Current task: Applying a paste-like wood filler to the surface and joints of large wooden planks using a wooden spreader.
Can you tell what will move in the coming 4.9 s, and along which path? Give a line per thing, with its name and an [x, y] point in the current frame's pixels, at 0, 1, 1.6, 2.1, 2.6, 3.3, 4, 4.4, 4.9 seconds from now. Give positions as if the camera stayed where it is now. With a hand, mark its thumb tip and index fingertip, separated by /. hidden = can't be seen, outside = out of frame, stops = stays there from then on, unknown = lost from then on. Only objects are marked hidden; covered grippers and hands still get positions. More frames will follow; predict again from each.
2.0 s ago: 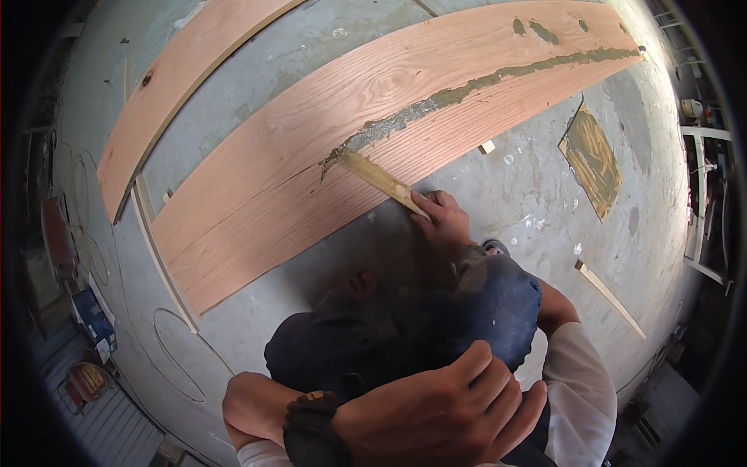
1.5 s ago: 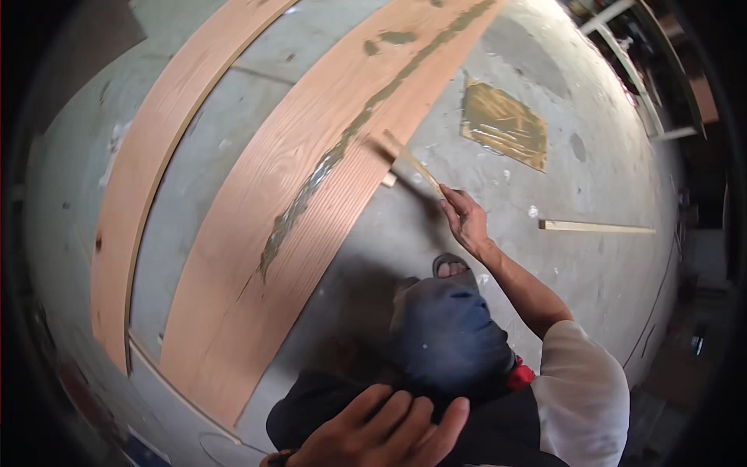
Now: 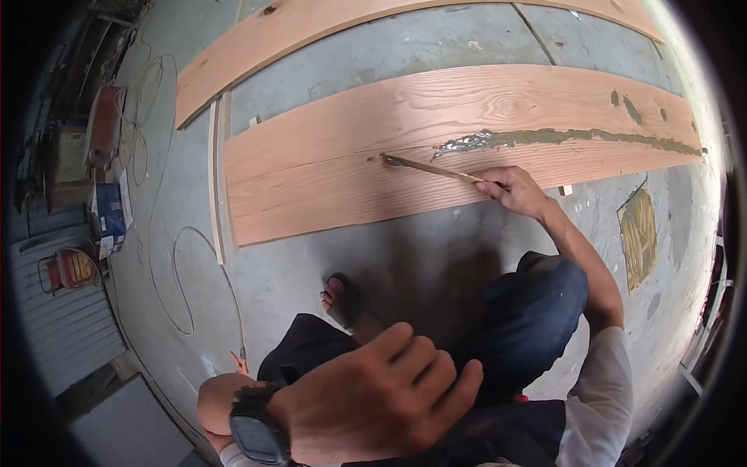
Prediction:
flat wooden spreader stick: [439, 170] [410, 191] [409, 192] [435, 186] [393, 197] [611, 270] [608, 253] [558, 225] [409, 175]
left hand: [428, 401]/[469, 369] [282, 350]/[312, 348] [274, 354]/[307, 350] [281, 348]/[299, 323] [294, 361]/[318, 360] [366, 289]/[400, 280] [383, 283]/[397, 243] [355, 350]/[366, 327] [231, 363]/[217, 342]
right hand: [481, 188]/[473, 184] [435, 232]/[436, 212] [423, 237]/[431, 219] [435, 233]/[447, 219] [410, 240]/[414, 220] [596, 289]/[599, 288] [605, 267]/[599, 262] [559, 254]/[544, 247] [441, 201]/[438, 187]

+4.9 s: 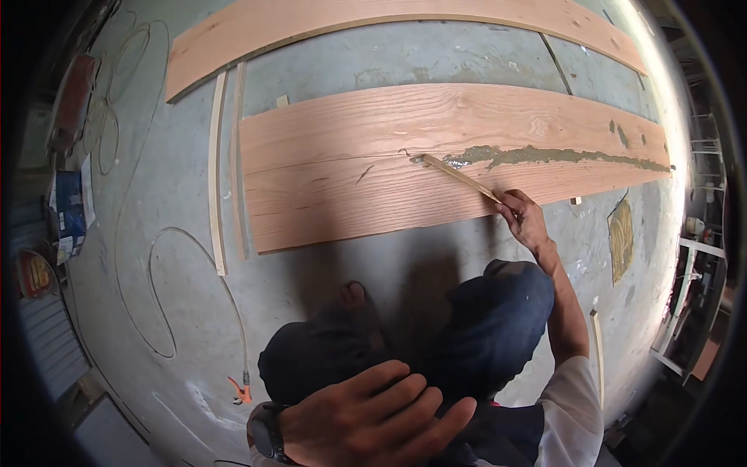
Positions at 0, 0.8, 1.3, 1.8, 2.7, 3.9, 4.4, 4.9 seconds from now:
flat wooden spreader stick: [466, 180] [492, 170] [507, 190] [598, 253] [612, 264] [472, 176] [420, 198] [442, 201]
left hand: [469, 413]/[488, 394] [432, 403]/[442, 377] [436, 396]/[467, 375] [525, 310]/[551, 287] [577, 301]/[590, 280] [460, 415]/[491, 397] [436, 410]/[463, 392] [445, 391]/[470, 370]
right hand: [497, 206]/[494, 194] [527, 200]/[523, 182] [529, 226]/[533, 209] [589, 275]/[589, 269] [603, 274]/[600, 271] [500, 213]/[499, 198] [444, 239]/[446, 220] [460, 241]/[465, 223]

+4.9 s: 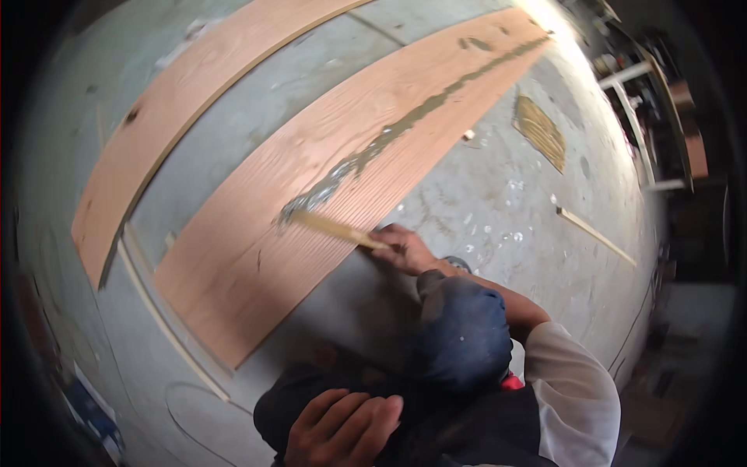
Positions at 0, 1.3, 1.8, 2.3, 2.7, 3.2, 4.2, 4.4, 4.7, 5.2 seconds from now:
flat wooden spreader stick: [341, 231] [435, 182] [281, 236] [283, 222] [271, 234] [317, 235] [322, 223] [318, 235] [286, 262] [544, 160]
left hand: [392, 422]/[392, 403] [458, 343]/[470, 313] [420, 453]/[418, 427] [413, 461]/[409, 445] [419, 460]/[418, 441] [420, 458]/[423, 437] [422, 464]/[430, 445] [432, 460]/[440, 440] [420, 430]/[429, 409] [418, 287]/[419, 253]
right hand: [380, 252]/[373, 235] [464, 194]/[450, 199] [327, 223]/[310, 217] [330, 198]/[305, 198] [316, 209]/[295, 209] [360, 261]/[350, 242] [366, 246]/[354, 228] [351, 266]/[345, 246] [338, 274]/[324, 259] [543, 179]/[543, 176]

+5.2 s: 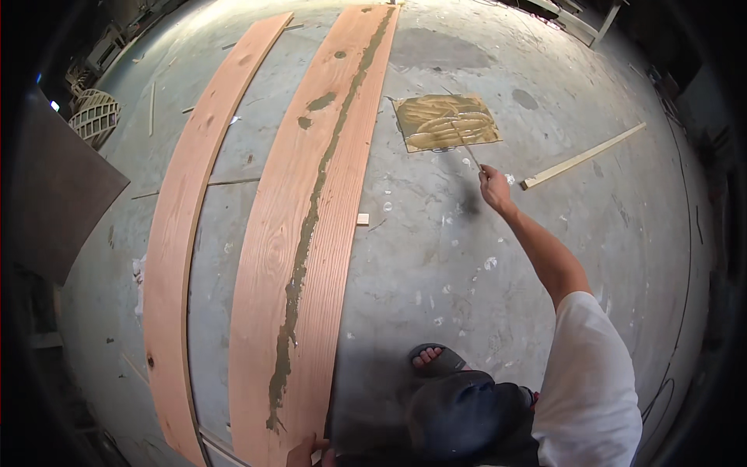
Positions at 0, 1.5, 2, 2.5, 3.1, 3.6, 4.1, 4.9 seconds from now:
flat wooden spreader stick: [469, 151] [268, 408] [276, 446] [278, 456] [285, 451] [300, 459] [299, 458] [293, 463]
left hand: [330, 450]/[314, 433] outside outside stops
right hand: [482, 172]/[482, 166] [285, 398]/[295, 397] [281, 437]/[275, 436] [292, 451]/[278, 452] [306, 449]/[291, 449] outside/[320, 462] outside/[316, 462] outside/[309, 465]

